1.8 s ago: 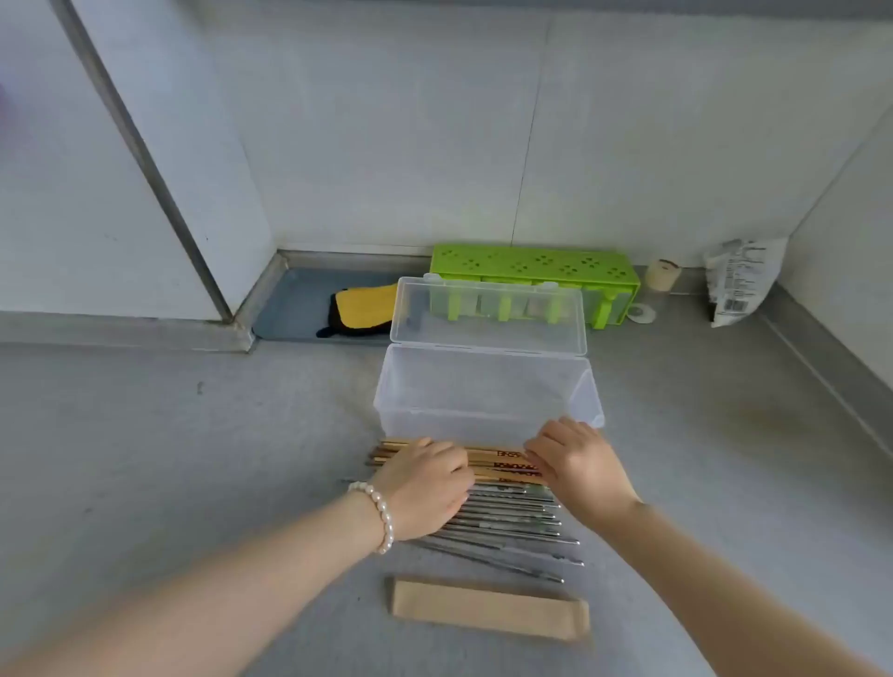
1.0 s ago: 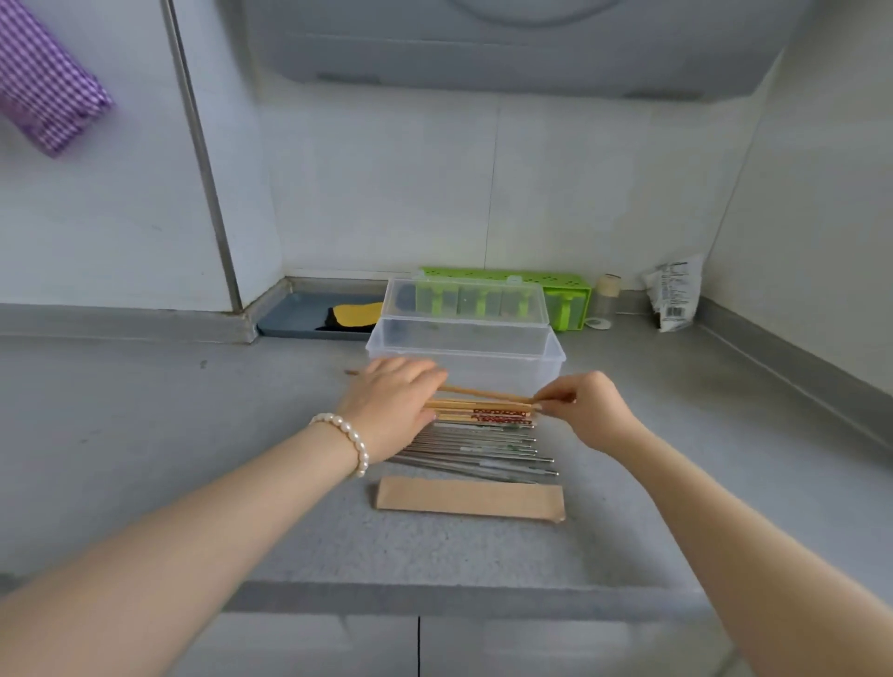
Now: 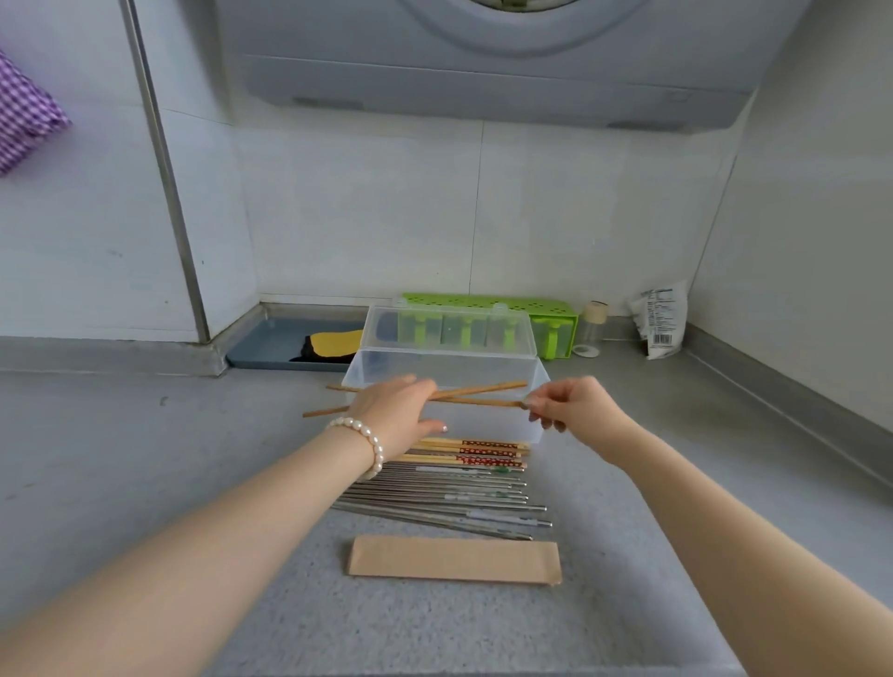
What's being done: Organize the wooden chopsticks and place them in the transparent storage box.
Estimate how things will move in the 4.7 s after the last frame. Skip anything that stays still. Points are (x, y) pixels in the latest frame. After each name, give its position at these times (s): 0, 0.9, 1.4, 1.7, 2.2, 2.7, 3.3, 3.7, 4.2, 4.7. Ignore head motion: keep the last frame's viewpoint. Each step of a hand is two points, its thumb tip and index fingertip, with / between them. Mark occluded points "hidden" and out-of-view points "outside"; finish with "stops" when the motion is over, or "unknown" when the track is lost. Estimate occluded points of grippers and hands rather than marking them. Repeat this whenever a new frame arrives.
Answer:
plain wooden chopstick: (426, 398) (434, 420) (449, 411) (435, 411) (434, 414) (446, 400) (433, 407) (529, 379) (592, 407) (571, 413)
left hand: (448, 413)/(429, 401) (456, 422)/(436, 431) (465, 420)/(446, 418) (448, 406)/(427, 403) (444, 407)/(429, 407) (470, 431)/(432, 404) (434, 388)/(432, 388) (529, 365)/(539, 357) (599, 385)/(569, 338) (591, 368)/(586, 332)
right hand: (524, 402)/(526, 413) (524, 461)/(530, 460) (535, 416)/(532, 423) (528, 422)/(518, 416) (527, 439)/(527, 440) (557, 416)/(560, 427) (565, 444)/(544, 420) (503, 408)/(521, 410) (553, 410)/(553, 437) (528, 442)/(536, 429)

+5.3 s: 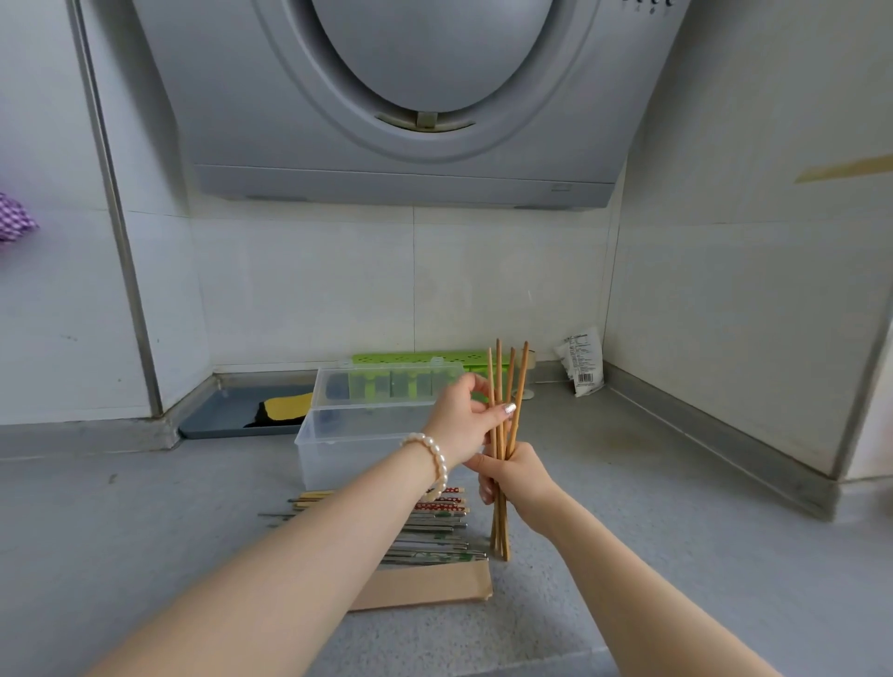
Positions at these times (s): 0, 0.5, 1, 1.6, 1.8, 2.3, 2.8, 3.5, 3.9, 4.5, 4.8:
plain wooden chopstick: (501, 447) (505, 441) (475, 447) (289, 513) (320, 522) (449, 487) (466, 480) (484, 546) (500, 562) stops
plain wooden chopstick: hidden hidden hidden (388, 492) (361, 525) (428, 533) (413, 489) (382, 493) stops
brown paper sleeve: (412, 585) (412, 585) (412, 585) (412, 585) (412, 585) (412, 585) (412, 585) (390, 595) (386, 583) (382, 578) (378, 557)
left hand: (510, 404)/(502, 392) (509, 403)/(504, 397) (469, 393)/(462, 382) (250, 479)/(257, 470) (282, 490)/(280, 481) (388, 542)/(381, 529) (369, 487)/(367, 483) (410, 601)/(416, 553) (395, 582)/(403, 561) (408, 602)/(402, 543) (393, 541)/(383, 545)
right hand: (459, 457)/(479, 475) (461, 458)/(492, 471) (477, 419)/(462, 449) (377, 493)/(388, 485) (379, 462)/(388, 467) (490, 509)/(488, 509) (502, 503)/(502, 514) (520, 545)/(514, 519) (448, 574)/(461, 568) (436, 554)/(452, 559) (429, 531)/(443, 544)

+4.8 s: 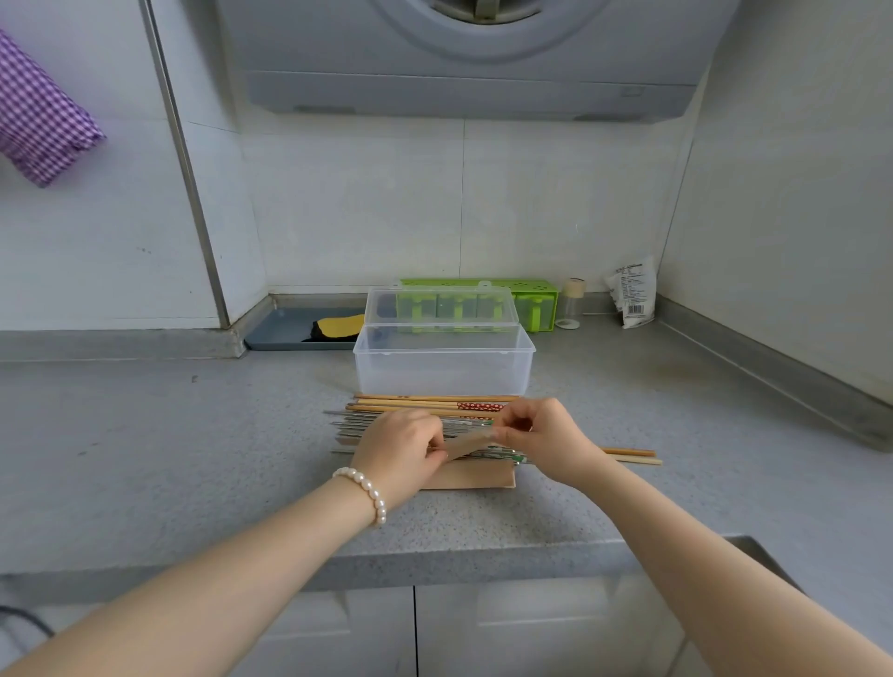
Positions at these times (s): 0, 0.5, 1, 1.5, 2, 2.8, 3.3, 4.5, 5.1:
plain wooden chopstick: (561, 452) (561, 452) (561, 452) (561, 452) (561, 452) (569, 434) (578, 412) (583, 413) (582, 419)
brown paper sleeve: (435, 451) (426, 448) (416, 447) (410, 456) (410, 461) (403, 464) (401, 455) stops
left hand: (449, 437)/(440, 440) (478, 449)/(460, 410) (492, 451)/(478, 424) (487, 458)/(466, 433) (471, 474)/(455, 451) (468, 473)/(454, 456) (467, 453)/(459, 425) (446, 438)/(451, 411) (446, 439)/(455, 423)
right hand: (483, 431)/(497, 442) (490, 435)/(495, 420) (547, 421)/(547, 418) (576, 461)/(571, 452) (629, 457)/(614, 451) (604, 424)/(597, 424) (590, 418)/(577, 409) (576, 411)/(562, 407) (573, 420)/(559, 415)

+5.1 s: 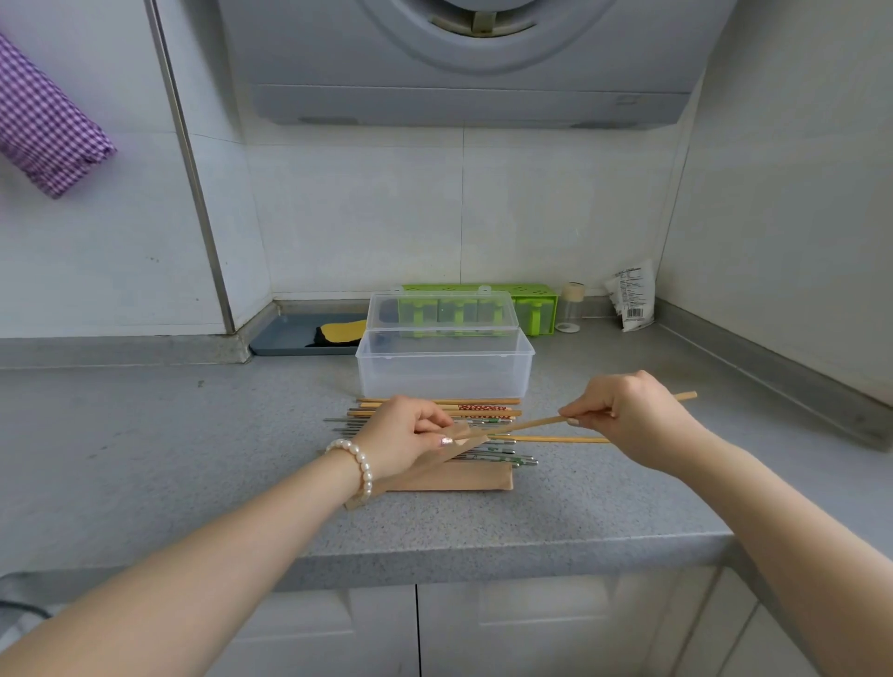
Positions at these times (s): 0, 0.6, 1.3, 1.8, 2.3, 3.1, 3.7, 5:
plain wooden chopstick: (575, 416) (519, 416) (474, 430) (462, 433) (435, 438) (443, 450) (447, 441) (484, 365)
plain wooden chopstick: (558, 440) (558, 440) (558, 440) (548, 438) (568, 381) (540, 421) (489, 418) (491, 361)
brown paper sleeve: (398, 455) (397, 446) (410, 451) (409, 449) (387, 461) (400, 468) (401, 463) (445, 370)
left hand: (446, 440)/(455, 424) (471, 409)/(470, 413) (472, 418)/(471, 421) (463, 420)/(464, 422) (441, 438)/(447, 429) (471, 454)/(473, 436) (454, 424)/(456, 436) (445, 348)/(448, 331)
right hand: (571, 421)/(557, 415) (515, 415)/(499, 392) (545, 408)/(539, 404) (557, 441)/(555, 432) (596, 389)/(594, 392) (521, 417)/(516, 413) (570, 370)/(561, 363) (569, 355)/(565, 357)

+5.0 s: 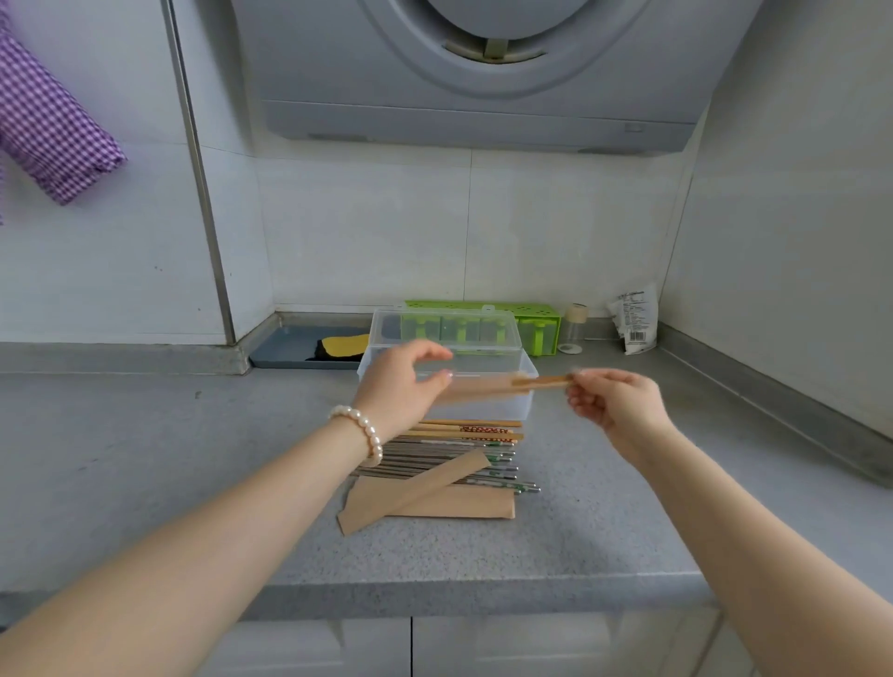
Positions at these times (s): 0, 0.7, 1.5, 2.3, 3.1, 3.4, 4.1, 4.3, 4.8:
plain wooden chopstick: (488, 388) (453, 377) (450, 410) stops
plain wooden chopstick: (495, 384) (456, 374) (453, 409) stops
plain wooden chopstick: (446, 422) (446, 422) (446, 422) (446, 422) (486, 341) (522, 384) (517, 381) (523, 384) (518, 370)
brown paper sleeve: (449, 392) (416, 393) (423, 408) stops
brown paper sleeve: (414, 490) (415, 485) (418, 461) (386, 470) (376, 485) stops
left hand: (450, 370)/(454, 353) (426, 497)/(425, 471) (432, 450)/(428, 450) (433, 437)/(427, 435) (424, 439)/(434, 435) (430, 446)/(439, 440) (427, 437)/(435, 452) (427, 428)/(438, 457) (419, 430)/(434, 437)
right hand: (575, 381)/(570, 382) (509, 347)/(511, 352) (497, 398)/(494, 447) (514, 420)/(513, 422) (584, 326)/(574, 335) (613, 313)/(603, 335) (610, 301)/(596, 328) (615, 303)/(602, 330) (615, 292)/(598, 319)

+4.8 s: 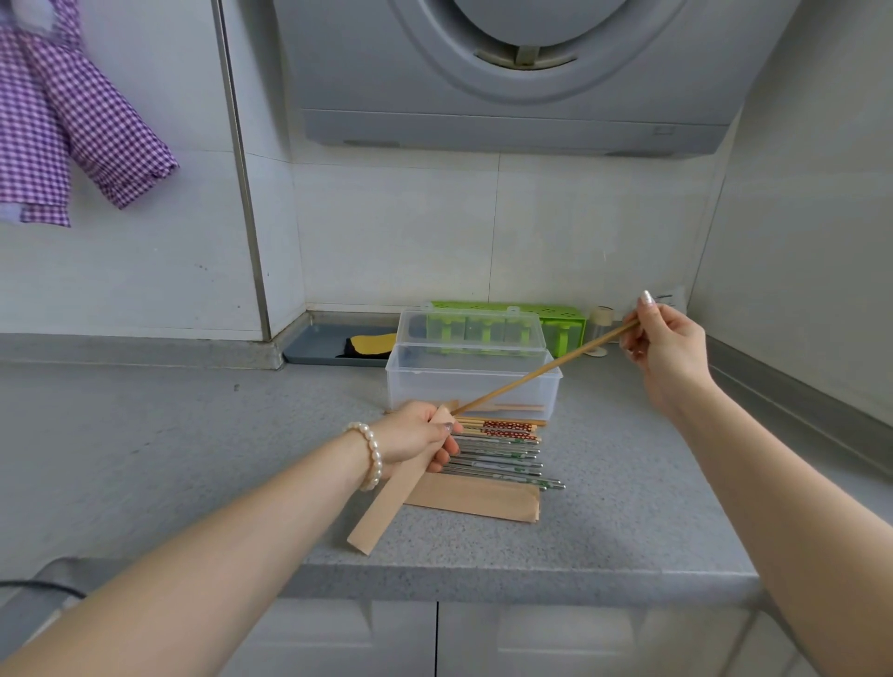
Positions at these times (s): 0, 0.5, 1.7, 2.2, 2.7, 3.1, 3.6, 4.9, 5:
plain wooden chopstick: (547, 367) (544, 366) (552, 371) (555, 370) (561, 391) (567, 399) (564, 406) (442, 427) (443, 428)
brown paper sleeve: (403, 477) (403, 477) (405, 489) (409, 487) (406, 495) (417, 502) (418, 499) (393, 476) (391, 477)
left hand: (448, 425)/(462, 432) (443, 409)/(458, 431) (460, 431)/(471, 447) (458, 412)/(474, 442) (469, 437)/(483, 470) (485, 451)/(498, 476) (481, 457)/(489, 479) (445, 435)/(451, 437) (443, 438)/(451, 439)
right hand: (643, 293)/(627, 319) (642, 285)/(627, 313) (652, 275)/(635, 307) (657, 273)/(638, 305) (642, 299)/(636, 328) (635, 307)/(637, 346) (644, 308)/(637, 340) (543, 414)/(537, 415) (541, 416)/(533, 416)

